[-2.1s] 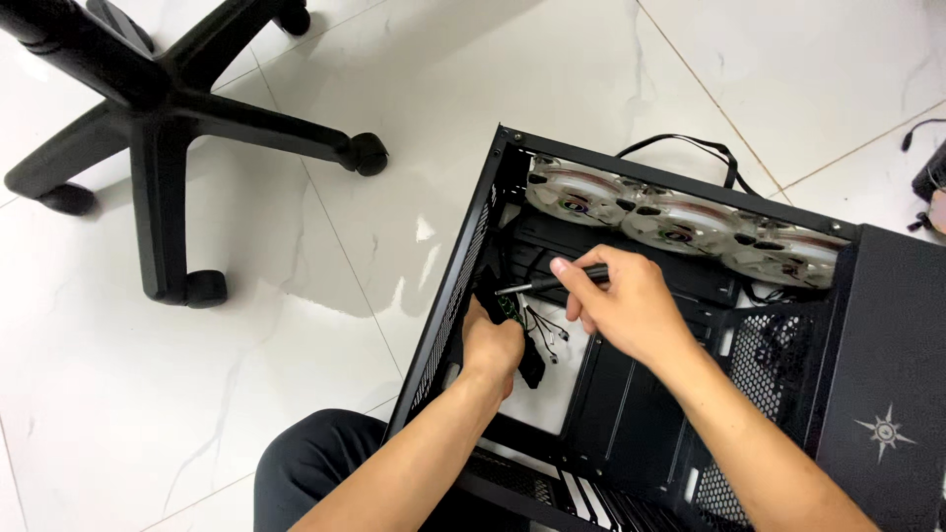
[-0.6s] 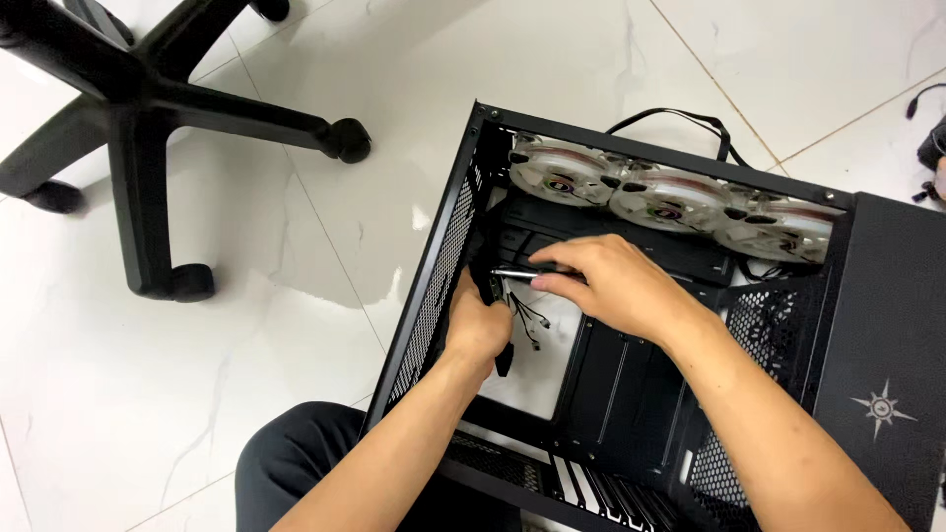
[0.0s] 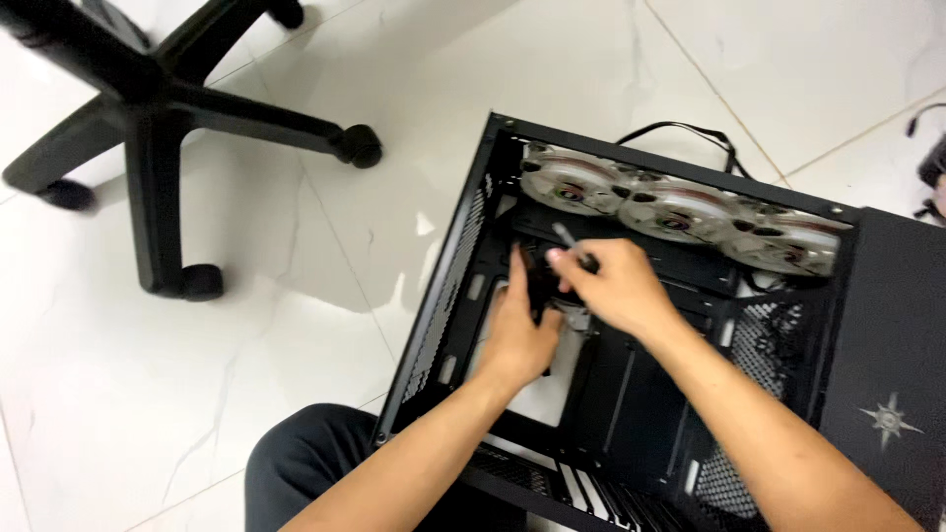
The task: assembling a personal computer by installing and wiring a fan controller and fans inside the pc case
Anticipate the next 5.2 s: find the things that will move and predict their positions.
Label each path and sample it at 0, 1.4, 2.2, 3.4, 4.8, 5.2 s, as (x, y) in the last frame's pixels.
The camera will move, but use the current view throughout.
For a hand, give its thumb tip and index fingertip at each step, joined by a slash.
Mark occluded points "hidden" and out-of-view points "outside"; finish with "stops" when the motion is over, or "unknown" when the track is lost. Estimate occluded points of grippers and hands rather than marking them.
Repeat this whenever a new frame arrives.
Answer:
black-handled screwdriver: (582, 256) (592, 273) (579, 242) (576, 258) (560, 267) (552, 263)
black controller panel with green circuit board and wires: (538, 293) (533, 291) (493, 273) (504, 294) (514, 282) (520, 284)
left hand: (555, 312)/(515, 252) (545, 318)/(519, 251) (506, 250)/(483, 243) (517, 248)/(526, 263) (537, 259)/(525, 245) (544, 254)/(534, 238)
right hand: (555, 256)/(561, 279) (553, 277)/(554, 279) (580, 239)/(578, 222) (586, 228)/(575, 246) (547, 270)/(537, 257) (555, 265)/(553, 261)

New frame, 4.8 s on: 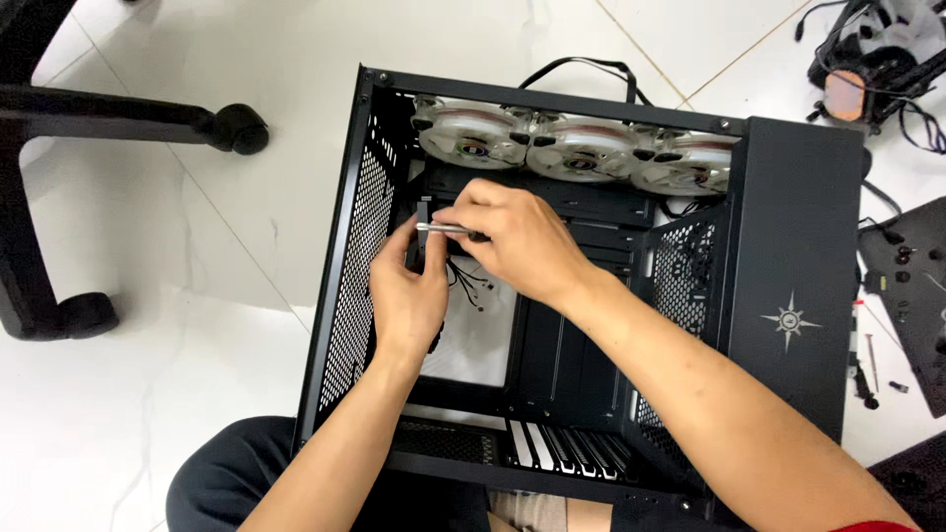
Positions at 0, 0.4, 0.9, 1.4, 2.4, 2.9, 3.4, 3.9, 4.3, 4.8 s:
black-handled screwdriver: (464, 231) (457, 227) (470, 221) (468, 217) (882, 286) (692, 262) (559, 246) (460, 233) (472, 220) (480, 223)
black controller panel with green circuit board and wires: (424, 254) (428, 256) (432, 254) (428, 253) (437, 288) (448, 279) (453, 263) (425, 260) (426, 253) (443, 256)
left hand: (442, 226)/(430, 212) (444, 220)/(436, 204) (444, 222)/(430, 204) (440, 216)/(426, 202) (425, 244)/(397, 220) (431, 260)/(417, 238) (425, 249)/(393, 232) (441, 261)/(417, 218) (431, 259)/(407, 234) (452, 264)/(428, 232)
right hand: (452, 236)/(439, 225) (461, 229)/(457, 226) (457, 217)/(457, 217) (456, 216)/(453, 214) (808, 245)/(805, 236) (922, 340)/(930, 347) outside (432, 253)/(428, 239) (446, 243)/(443, 241) (457, 240)/(450, 242)

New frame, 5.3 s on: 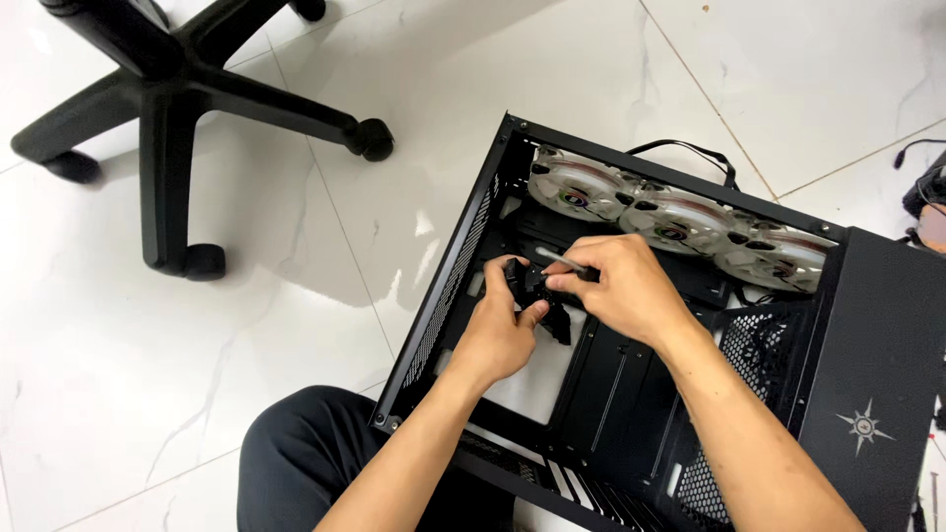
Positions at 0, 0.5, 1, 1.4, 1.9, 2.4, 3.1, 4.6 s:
black-handled screwdriver: (578, 267) (578, 284) (579, 282) (579, 275) (580, 273) (575, 273) (572, 272) (607, 274)
black controller panel with green circuit board and wires: (535, 293) (530, 299) (531, 302) (532, 304) (535, 305) stops
left hand: (538, 304)/(520, 268) (526, 309)/(518, 268) (522, 317)/(511, 282) (524, 317)/(516, 280) (526, 317)/(519, 282) (524, 318)/(520, 284) (526, 317)/(517, 281) (508, 309)/(509, 286)
right hand: (553, 283)/(553, 283) (545, 304)/(542, 294) (574, 296)/(555, 267) (578, 278)/(562, 266) (574, 272)/(573, 269) (559, 275)/(563, 265) (571, 266)/(564, 257) (630, 289)/(626, 257)

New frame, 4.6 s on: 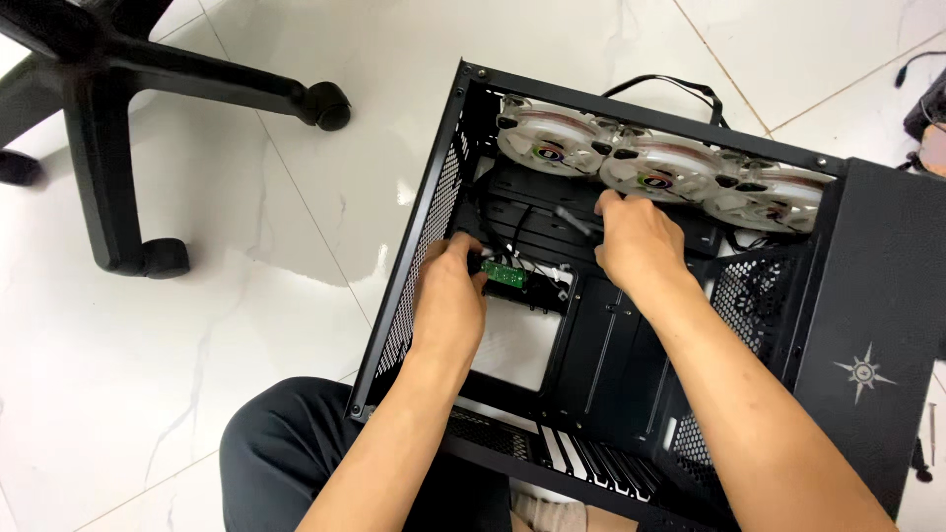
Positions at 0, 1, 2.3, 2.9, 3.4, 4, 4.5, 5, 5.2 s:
black controller panel with green circuit board and wires: (510, 281) (517, 256) (527, 256) (525, 258) (529, 257) (524, 263) (514, 282) (493, 269) (490, 271)
left hand: (484, 280)/(483, 255) (529, 278)/(509, 217) (545, 285)/(520, 212) (543, 283)/(519, 211) (545, 284)/(517, 211) (533, 278)/(493, 217) (505, 297)/(484, 246) (501, 277)/(471, 239) (507, 274)/(491, 249)
right hand: (614, 245)/(609, 211) (523, 233)/(527, 239) (533, 229)/(538, 238) (534, 240)/(535, 216) (527, 211)/(544, 205) (535, 239)/(521, 237) (549, 196)/(545, 193) (544, 269)/(536, 230) (552, 246)/(548, 250)

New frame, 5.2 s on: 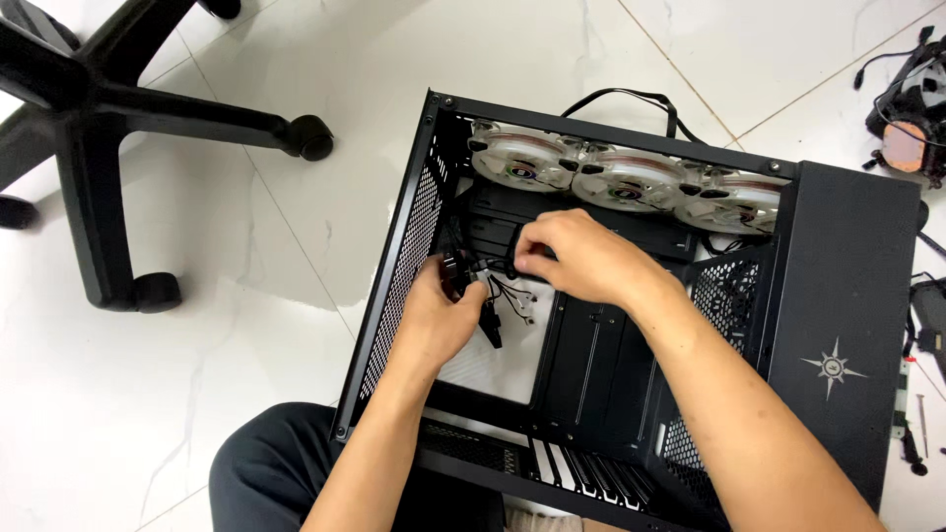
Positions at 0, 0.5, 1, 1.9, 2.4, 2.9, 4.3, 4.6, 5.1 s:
black controller panel with green circuit board and wires: (467, 287) (469, 278) (459, 275) (455, 279) (501, 274) (498, 279) (464, 292) (472, 293) (480, 281)
left hand: (483, 289)/(469, 265) (487, 250)/(466, 243) (481, 289)/(474, 259) (468, 274)/(456, 254) (515, 274)/(488, 248) (508, 291)/(479, 250) (470, 307)/(458, 278) (484, 294)/(467, 281) (488, 283)/(463, 259)
right hand: (523, 259)/(521, 263) (568, 267)/(560, 263) (577, 253)/(561, 231) outside (938, 390)/outside (914, 397)/(914, 370) (555, 221)/(536, 212) (549, 232)/(529, 222) (531, 232)/(515, 234)

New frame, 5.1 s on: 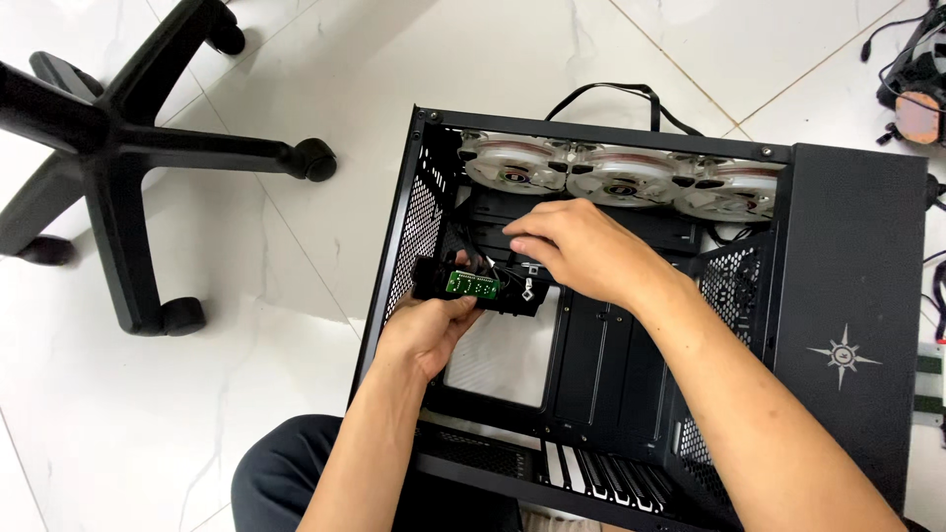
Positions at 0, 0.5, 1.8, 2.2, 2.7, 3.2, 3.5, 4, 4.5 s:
black-handled screwdriver: (568, 267) (568, 267) (539, 274) (538, 278) (539, 286) stops
right hand: (520, 237)/(507, 240) (579, 252)/(568, 250) (531, 254)/(545, 285) (533, 252)/(550, 286) (549, 254)/(574, 311) (548, 277)/(550, 298) (535, 298)/(532, 284) (526, 286)/(531, 279) (529, 285)/(534, 294)

